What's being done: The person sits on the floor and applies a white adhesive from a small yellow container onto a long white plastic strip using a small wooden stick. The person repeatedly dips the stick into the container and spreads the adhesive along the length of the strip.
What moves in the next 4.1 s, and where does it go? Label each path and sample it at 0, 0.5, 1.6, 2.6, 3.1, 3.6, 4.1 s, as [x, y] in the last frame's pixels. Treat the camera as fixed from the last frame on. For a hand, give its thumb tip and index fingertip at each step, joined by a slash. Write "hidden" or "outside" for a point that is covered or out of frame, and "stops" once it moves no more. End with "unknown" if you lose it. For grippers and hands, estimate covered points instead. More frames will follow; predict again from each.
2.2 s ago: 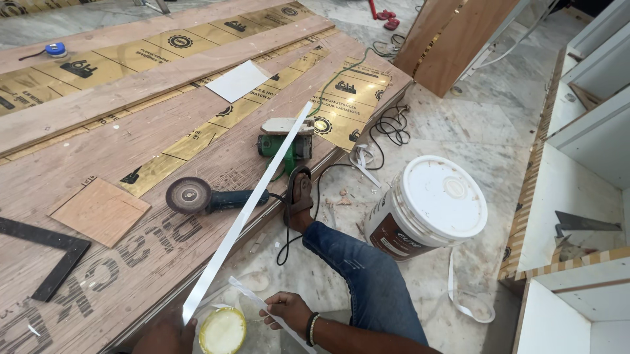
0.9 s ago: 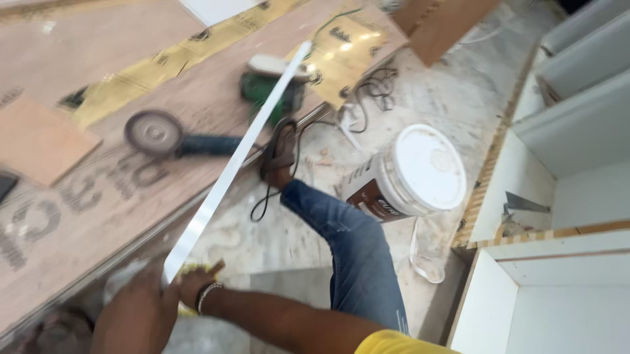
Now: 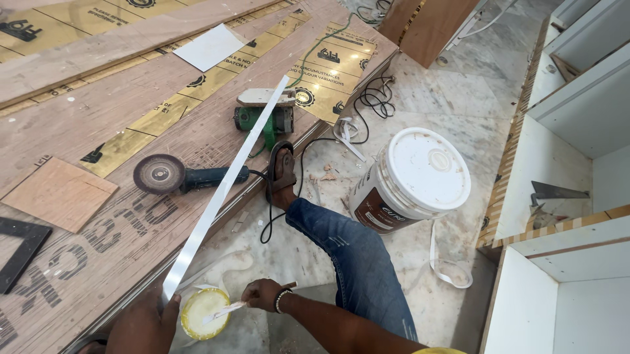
small flat applicator stick: [246, 302] [233, 306] [233, 292] [252, 219] [247, 206] [250, 209] [238, 209]
left hand: [176, 298]/[159, 282] [174, 296]/[158, 300] [175, 288]/[160, 289] [173, 286]/[161, 282] [177, 285]/[165, 277] [177, 277]/[166, 270] [178, 275]/[167, 267]
right hand: [250, 305]/[245, 301] [243, 305]/[239, 304] [240, 298]/[235, 295] [254, 213]/[238, 217] [254, 222]/[252, 211] [254, 224]/[259, 215] [244, 223]/[243, 214]

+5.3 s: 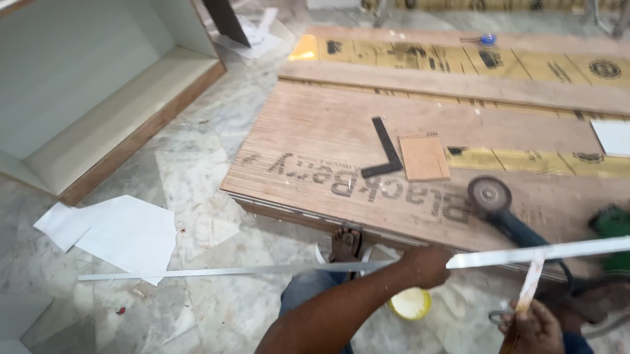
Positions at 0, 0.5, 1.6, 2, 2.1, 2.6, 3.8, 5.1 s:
long white plastic strip: [379, 265] [372, 259] [474, 262] [473, 260] [475, 260] [476, 261] [481, 260] [477, 263]
small flat applicator stick: [527, 293] [514, 287] [535, 278] [576, 289] [576, 287] [539, 274] [521, 268] [490, 308]
left hand: [446, 271]/[449, 262] [442, 262]/[445, 252] [463, 273]/[458, 266] [462, 271]/[457, 263] [463, 271]/[460, 261] [466, 271]/[464, 259] [472, 271]/[469, 257] [472, 280]/[482, 241]
right hand: [519, 308]/[519, 299] [516, 312]/[515, 297] [539, 307]/[540, 287] [576, 296]/[576, 277] [575, 291]/[576, 272] [527, 291]/[541, 275] [515, 291]/[525, 271] [482, 324]/[494, 306]

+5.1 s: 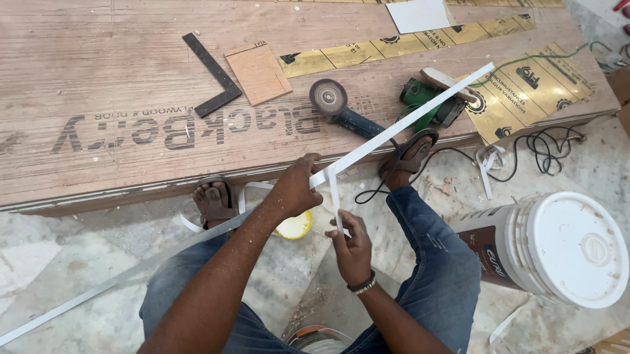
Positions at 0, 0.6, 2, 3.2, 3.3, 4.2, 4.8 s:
long white plastic strip: [318, 178] [334, 171] [295, 183] [296, 183] [296, 185] [295, 183] [291, 188]
small flat applicator stick: [337, 211] [324, 172] [339, 207] [326, 217] [344, 202] [321, 221] [307, 191]
left hand: [318, 195]/[317, 156] [318, 199]/[315, 160] [287, 198]/[281, 191] [291, 199]/[284, 187] [291, 200]/[285, 187] [289, 206]/[283, 186] [281, 212]/[285, 188]
right hand: [334, 228]/[339, 208] [326, 199]/[331, 178] [340, 223]/[341, 205] [331, 232]/[332, 214] [344, 216]/[346, 199] [322, 232]/[325, 215] [312, 213]/[313, 193]

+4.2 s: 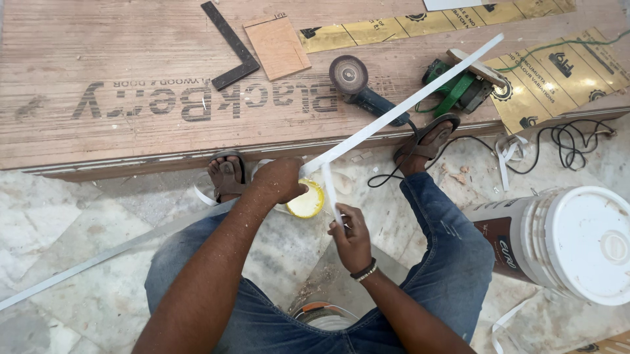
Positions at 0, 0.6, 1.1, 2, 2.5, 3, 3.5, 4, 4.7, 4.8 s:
long white plastic strip: [310, 167] [306, 173] [304, 178] [271, 191] [271, 191] [270, 190] [271, 188] [274, 185] stops
small flat applicator stick: [335, 207] [322, 175] [323, 188] [317, 177] [315, 176] [315, 176] [318, 174] [332, 213] hidden hidden
left hand: [304, 190]/[298, 170] [295, 195]/[300, 172] [291, 195]/[303, 178] [250, 197]/[265, 188] [259, 214]/[265, 188] [260, 210]/[266, 192] [253, 208]/[252, 195] [254, 205]/[257, 193] [265, 208]/[260, 197] [269, 210]/[260, 196]
right hand: [335, 218]/[339, 201] [326, 198]/[328, 178] [320, 209]/[325, 191] [311, 194]/[320, 175] [311, 192]/[319, 172] [311, 190]/[319, 171] [317, 192]/[323, 174] [342, 221]/[337, 214] [303, 204]/[305, 203] [302, 204]/[304, 203]

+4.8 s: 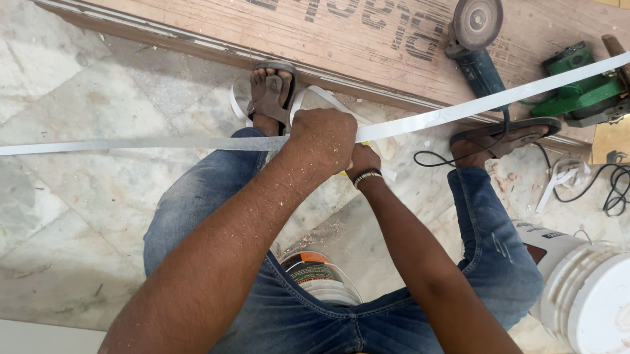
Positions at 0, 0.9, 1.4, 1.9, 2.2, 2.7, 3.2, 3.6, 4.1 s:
small flat applicator stick: hidden [365, 175] [372, 188] [388, 196] [425, 189] [404, 174] [405, 196] [406, 172] [379, 192]
left hand: [343, 164]/[336, 142] [354, 156]/[333, 138] [363, 153]/[339, 138] [363, 152]/[340, 137] [361, 157]/[340, 141] [359, 168]/[343, 138] [358, 171]/[343, 139] [356, 171]/[343, 140] [332, 151]/[346, 141]
right hand: [349, 157]/[350, 156] [372, 186]/[367, 179] [373, 185]/[364, 184] [392, 193]/[378, 186] [434, 187]/[411, 179] [415, 164]/[393, 162] [413, 190]/[394, 186] [400, 182]/[423, 158] [379, 204]/[387, 191]

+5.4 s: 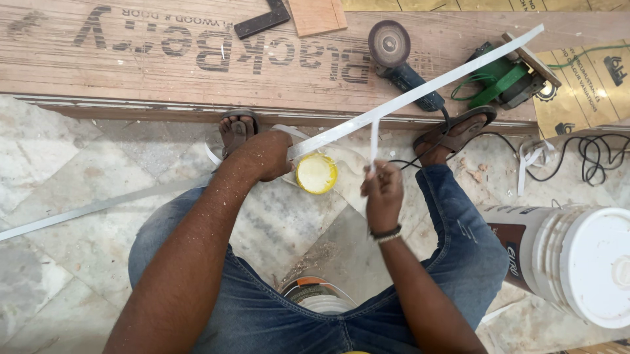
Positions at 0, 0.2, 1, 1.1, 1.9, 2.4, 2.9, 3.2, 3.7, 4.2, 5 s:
long white plastic strip: [300, 149] [300, 149] [298, 148] [299, 147] [292, 146] [320, 130] [317, 134] [316, 124] [330, 146] [381, 180] [394, 225]
small flat applicator stick: [373, 167] [371, 156] [345, 183] [367, 167] [319, 169] [386, 165] [428, 168] [449, 106] [492, 106] outside [534, 299]
left hand: [290, 170]/[284, 156] [290, 170]/[283, 157] [283, 166]/[290, 153] [283, 166]/[291, 153] [287, 162]/[287, 148] [315, 144]/[305, 135] [314, 148]/[304, 138] [296, 150]/[286, 139] [303, 167]/[300, 147] [339, 191]/[335, 166] [387, 237]/[385, 219]
right hand: [368, 174]/[372, 166] [369, 159]/[372, 151] [345, 194]/[350, 185] [363, 177]/[368, 170] [320, 184]/[325, 174] [379, 183]/[386, 172] [444, 150]/[424, 144] [491, 81]/[455, 71] [546, 69]/[517, 73] outside [575, 292]/[560, 273]

